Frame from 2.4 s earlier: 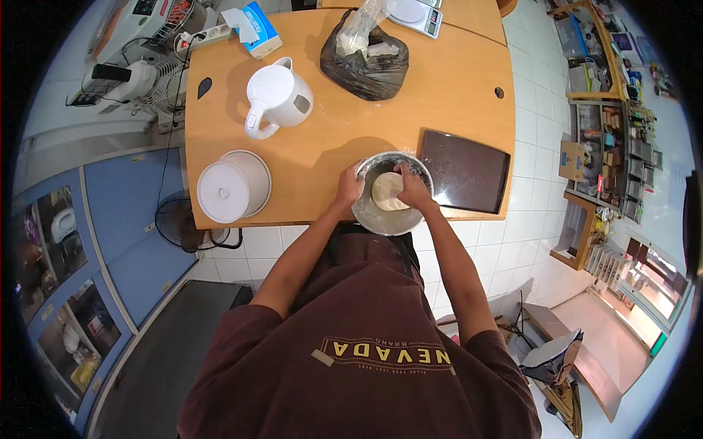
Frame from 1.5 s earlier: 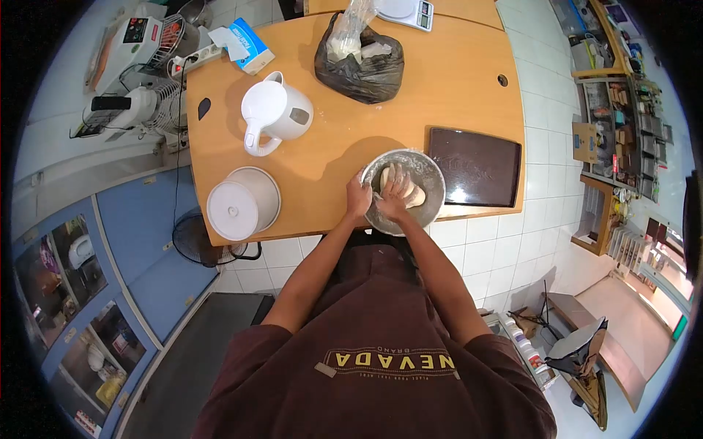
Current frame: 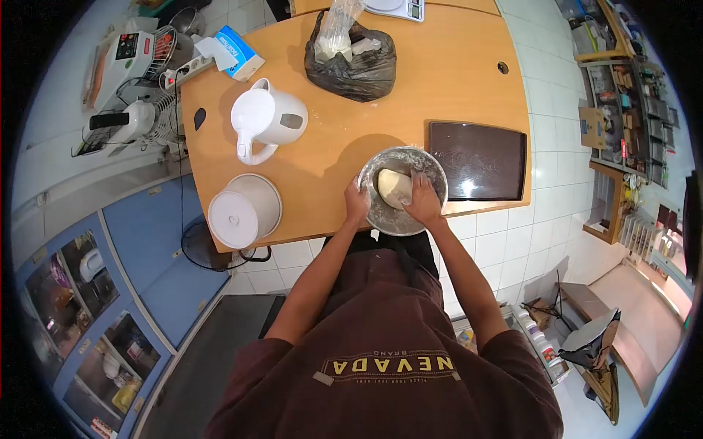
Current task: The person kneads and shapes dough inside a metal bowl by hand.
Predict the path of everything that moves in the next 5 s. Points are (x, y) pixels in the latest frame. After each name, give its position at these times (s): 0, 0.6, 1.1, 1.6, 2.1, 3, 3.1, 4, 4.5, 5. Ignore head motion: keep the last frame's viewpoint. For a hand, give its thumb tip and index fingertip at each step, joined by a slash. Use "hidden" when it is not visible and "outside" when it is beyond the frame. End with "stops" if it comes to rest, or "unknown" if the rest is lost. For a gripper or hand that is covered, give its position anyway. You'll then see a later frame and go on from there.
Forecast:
right hand: (400, 195)/(412, 172) (399, 199)/(403, 180) (403, 184)/(408, 163) (386, 210)/(392, 173) (367, 209)/(372, 184) (384, 178)/(391, 167) (385, 185)/(386, 171) (383, 189)/(383, 175) (384, 172)/(389, 165) (393, 169)/(403, 162)

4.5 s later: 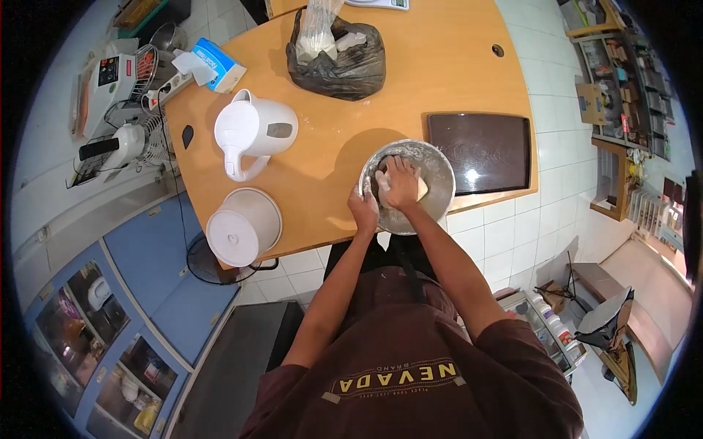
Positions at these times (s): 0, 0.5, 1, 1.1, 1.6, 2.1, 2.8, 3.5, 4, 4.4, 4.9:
right hand: (384, 174)/(389, 166) (393, 169)/(402, 161) (392, 169)/(398, 160) (393, 164)/(398, 159) (397, 194)/(400, 166) (404, 198)/(390, 177) (404, 181)/(392, 164) (391, 199)/(380, 178) (383, 202)/(380, 177) (379, 203)/(379, 174) (390, 166)/(398, 156)

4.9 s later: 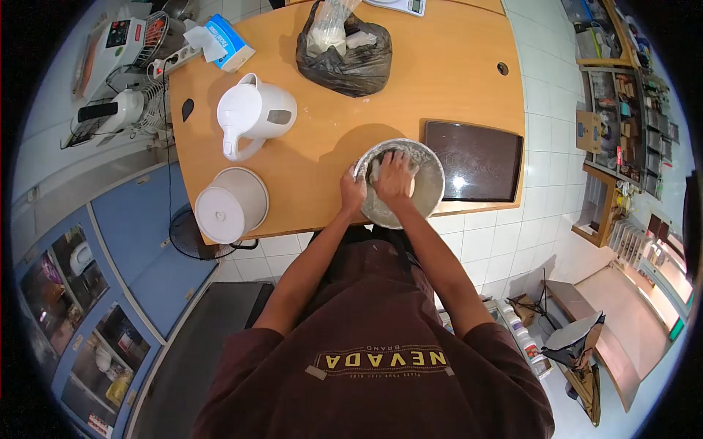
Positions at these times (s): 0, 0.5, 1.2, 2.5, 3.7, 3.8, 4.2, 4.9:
right hand: (380, 164)/(389, 155) (369, 184)/(374, 168) (383, 199)/(390, 162) (376, 195)/(375, 168) (386, 193)/(383, 171) (385, 201)/(384, 175) (374, 207)/(371, 178) (389, 191)/(398, 160)

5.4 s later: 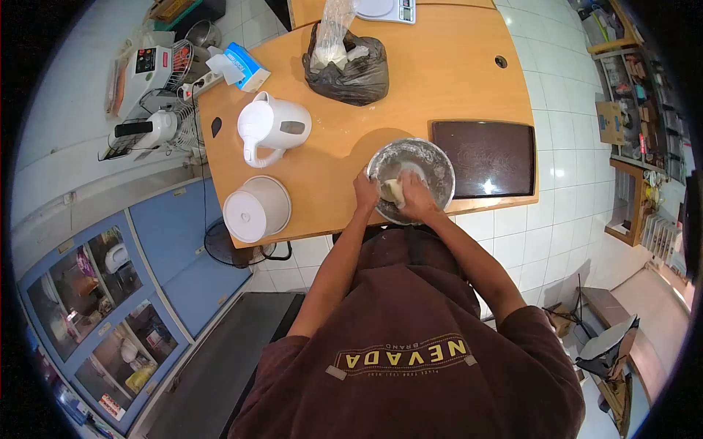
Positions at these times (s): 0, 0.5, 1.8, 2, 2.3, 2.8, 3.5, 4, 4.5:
ball of dough: (398, 192) (414, 190) (399, 188) (400, 193) (406, 182) (413, 188) (415, 184) (405, 185) (407, 186)
right hand: (402, 203)/(404, 176) (402, 205)/(397, 173) (407, 203)/(404, 170) (409, 208)/(400, 180) (416, 204)/(399, 180) (433, 183)/(432, 166) (394, 199)/(386, 173) (407, 179)/(405, 155) (375, 194)/(383, 166)

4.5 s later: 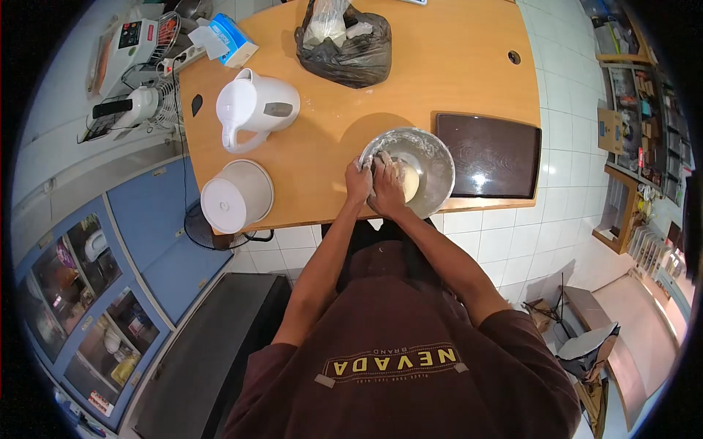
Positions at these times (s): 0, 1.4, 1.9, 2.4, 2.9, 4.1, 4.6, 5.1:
ball of dough: (402, 181) (403, 176) (396, 187) (408, 169) (415, 180) (407, 180) (423, 168) (417, 172)
right hand: (366, 187)/(377, 157) (367, 162)/(377, 149) (394, 187)/(396, 158) (414, 181)/(409, 150) (389, 184)/(392, 160) (400, 197)/(397, 179) (398, 183)/(394, 167) (383, 183)/(381, 167)

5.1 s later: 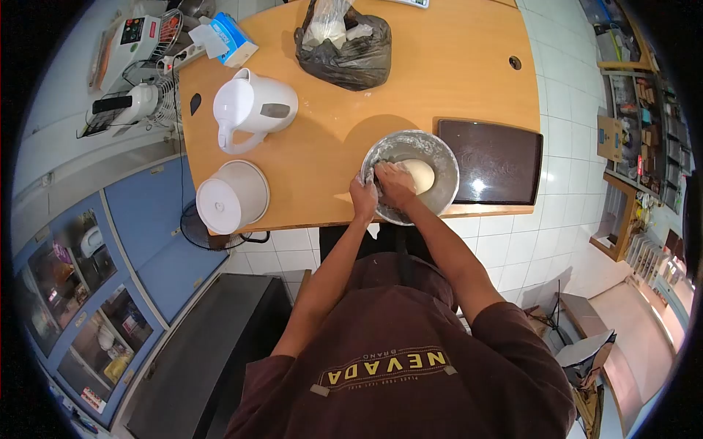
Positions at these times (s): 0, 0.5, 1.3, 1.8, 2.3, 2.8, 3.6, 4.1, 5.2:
metal mixing bowl: (410, 178) (409, 177) (411, 179) (413, 176) (413, 174) (414, 177) (404, 174) (393, 169) (394, 169)
ball of dough: (414, 177) (401, 178) (414, 190) (422, 174) (420, 167) (420, 180) (398, 176) (401, 178) (400, 172)
left hand: (370, 171)/(372, 166) (369, 175)/(370, 165) (371, 171)/(370, 164) (371, 172)/(372, 162) (373, 165)/(376, 160) (375, 166)/(376, 157) (364, 175)/(364, 162) (352, 173)/(351, 162) (354, 173)/(352, 157)
right hand: (379, 187)/(378, 171) (396, 177)/(394, 152) (403, 205)/(394, 191) (397, 190)/(391, 170) (383, 167)/(387, 161) (384, 180)/(387, 170) (404, 180)/(400, 157) (373, 201)/(369, 176) (390, 191)/(374, 171)

